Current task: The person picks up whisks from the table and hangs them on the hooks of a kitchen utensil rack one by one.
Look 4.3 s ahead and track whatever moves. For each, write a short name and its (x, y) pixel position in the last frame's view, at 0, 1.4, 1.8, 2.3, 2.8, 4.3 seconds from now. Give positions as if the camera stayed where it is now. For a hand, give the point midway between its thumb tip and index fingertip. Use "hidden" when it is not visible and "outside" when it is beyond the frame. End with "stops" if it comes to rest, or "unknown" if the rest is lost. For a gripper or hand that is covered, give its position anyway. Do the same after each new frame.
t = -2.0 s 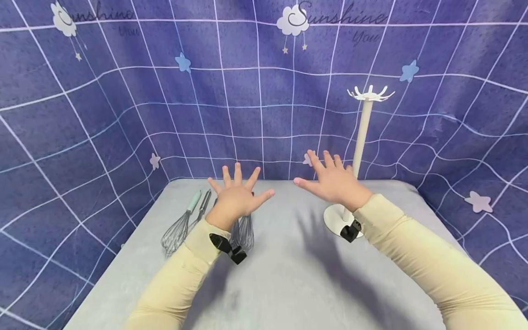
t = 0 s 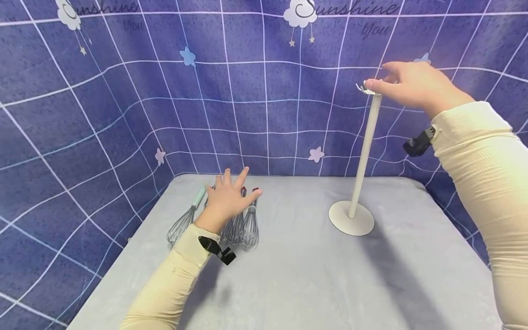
left hand: (248, 178) (208, 173) (200, 174) (191, 178) (190, 181) (189, 186)
right hand: (371, 74) (369, 92) (369, 90) (368, 91) (367, 90) (367, 86)

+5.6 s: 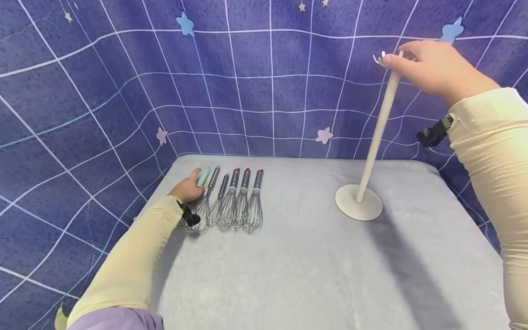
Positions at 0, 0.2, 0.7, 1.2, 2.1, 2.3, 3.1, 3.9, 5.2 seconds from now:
whisk with mint green handle: (196, 191) (197, 190) (196, 190) (191, 186) (195, 172) (195, 169) (207, 157) (223, 145) (254, 129)
left hand: (196, 177) (196, 179) (196, 180) (189, 175) (193, 159) (194, 156) (205, 143) (224, 131) (255, 115)

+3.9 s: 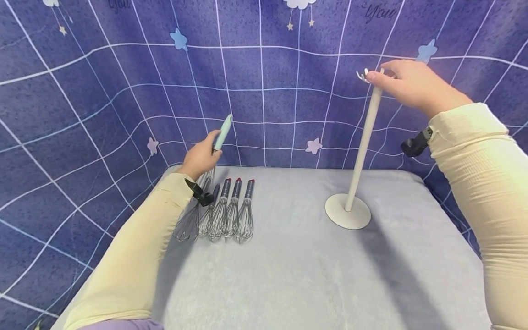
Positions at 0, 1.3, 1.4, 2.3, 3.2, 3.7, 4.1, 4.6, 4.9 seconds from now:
whisk with mint green handle: (214, 154) (245, 139) (246, 138) (277, 124) (298, 117) stops
left hand: (215, 140) (246, 125) (248, 124) (279, 111) (301, 104) stops

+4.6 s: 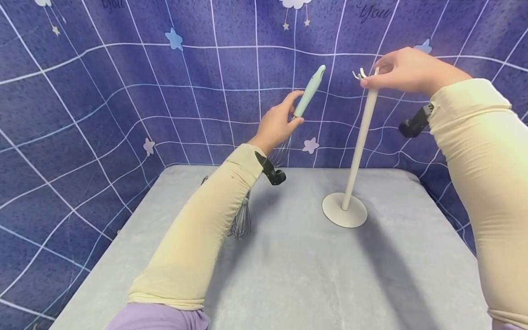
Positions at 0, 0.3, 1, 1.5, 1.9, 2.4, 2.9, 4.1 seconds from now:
whisk with mint green handle: (295, 118) (294, 118) (290, 118) (289, 118) (293, 117) (299, 118) (304, 116) (318, 123)
white utensil rack with hooks: (359, 149) (358, 147) (349, 145) (340, 146) stops
left hand: (299, 105) (297, 105) (292, 105) (292, 105) (297, 105) (302, 106) (307, 104) (316, 121)
right hand: (365, 76) (367, 73) (356, 74) (341, 74) (342, 67) stops

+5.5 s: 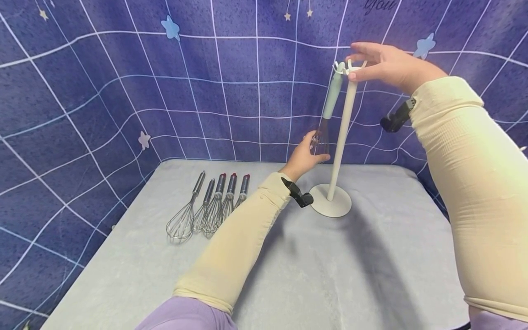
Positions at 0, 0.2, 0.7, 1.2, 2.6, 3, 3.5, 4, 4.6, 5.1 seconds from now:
left hand: (319, 143) (319, 144) (310, 139) (280, 132) (207, 145) (196, 154) (193, 169) (195, 178) (194, 184) (193, 186)

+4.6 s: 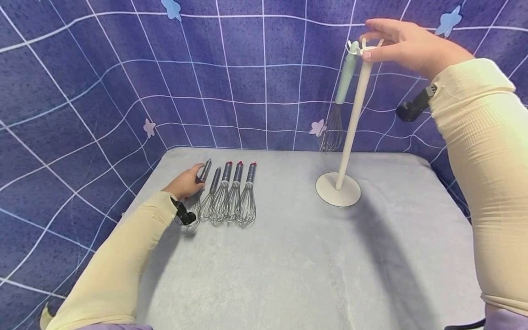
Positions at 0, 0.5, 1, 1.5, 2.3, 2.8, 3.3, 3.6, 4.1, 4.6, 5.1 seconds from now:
large all-steel whisk: (198, 189) (197, 190) (197, 190) (193, 183) (193, 167) (202, 161) (210, 154) (216, 151) (226, 146) (241, 138) (252, 131)
left hand: (199, 174) (199, 176) (199, 178) (195, 173) (195, 153) (204, 146) (213, 138) (220, 135) (232, 129) (246, 122) (256, 115)

